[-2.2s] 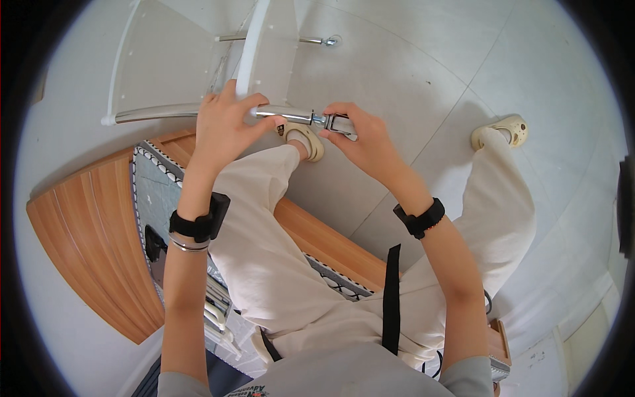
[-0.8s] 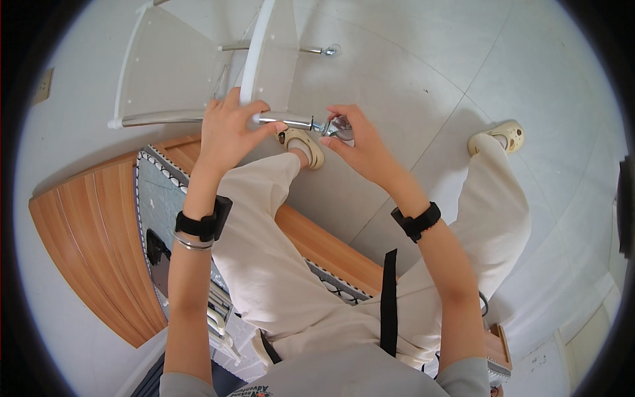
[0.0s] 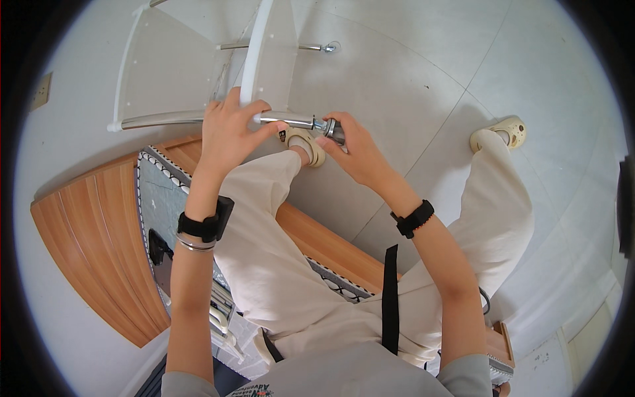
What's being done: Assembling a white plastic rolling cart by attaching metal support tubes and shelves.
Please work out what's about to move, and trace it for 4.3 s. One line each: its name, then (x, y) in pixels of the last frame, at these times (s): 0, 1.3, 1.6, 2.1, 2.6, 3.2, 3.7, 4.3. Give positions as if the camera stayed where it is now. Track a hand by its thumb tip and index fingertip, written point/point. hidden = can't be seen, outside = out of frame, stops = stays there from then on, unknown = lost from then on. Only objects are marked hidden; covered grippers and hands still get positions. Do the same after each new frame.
swivel caster wheel: (335, 131) (335, 124) (335, 131) (339, 126) (340, 126) (338, 116) (334, 125) (331, 121)
right hand: (323, 138)/(330, 123) (319, 134)/(329, 118) (325, 141)/(330, 115) (325, 131)/(331, 113) (331, 117)/(336, 109) (327, 122)/(340, 101) (324, 137)/(330, 116) (317, 126)/(326, 122)

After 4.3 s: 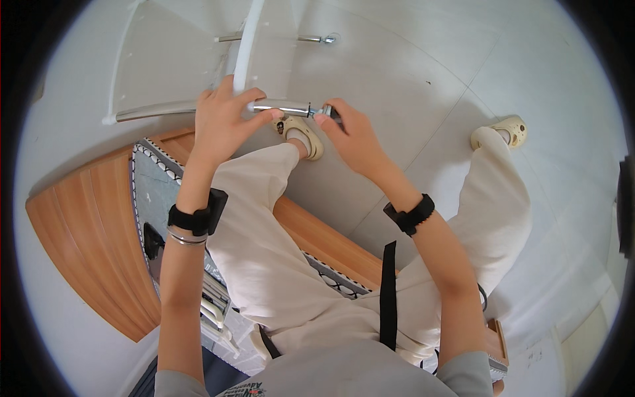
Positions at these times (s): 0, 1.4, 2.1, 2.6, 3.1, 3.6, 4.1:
swivel caster wheel: (332, 114) (336, 124) (340, 117) (338, 113) (338, 116) (344, 128) (340, 116)
right hand: (318, 119)/(327, 114) (326, 106)/(330, 111) (326, 124)/(333, 99) (328, 126)/(338, 97) (327, 127)/(334, 108) (335, 107)/(333, 120) (323, 116)/(332, 112)

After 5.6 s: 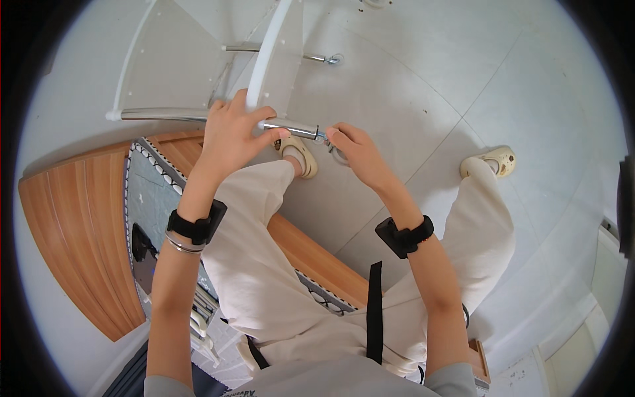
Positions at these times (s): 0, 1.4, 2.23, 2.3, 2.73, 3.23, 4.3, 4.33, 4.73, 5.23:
swivel caster wheel: (338, 149) (332, 138) (336, 137) (336, 137) (340, 138) (336, 147) (348, 134) (349, 134) (339, 138) (336, 139)
right hand: (330, 130)/(329, 143) (332, 145)/(337, 128) (326, 146)/(338, 130) (327, 146)/(339, 131) (326, 141)/(339, 137) (324, 128)/(327, 141) (342, 128)/(346, 122) (345, 124)/(348, 121) (331, 148)/(341, 127) (326, 146)/(337, 130)

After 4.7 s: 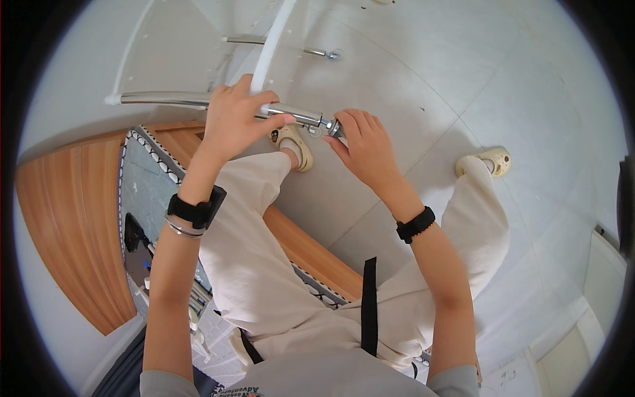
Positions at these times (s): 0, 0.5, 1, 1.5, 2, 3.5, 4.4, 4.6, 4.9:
white plastic cart with chrome tubes: (238, 53) (237, 53) (233, 54) (234, 53) (234, 53) (236, 62) (232, 61) stops
right hand: (329, 138)/(340, 118) (325, 137)/(336, 121) (315, 127)/(324, 129) (321, 119)/(322, 130) (331, 115)/(329, 120) (321, 133)/(338, 120) (319, 124)/(328, 130) (317, 134)/(333, 116) (317, 134)/(332, 115)

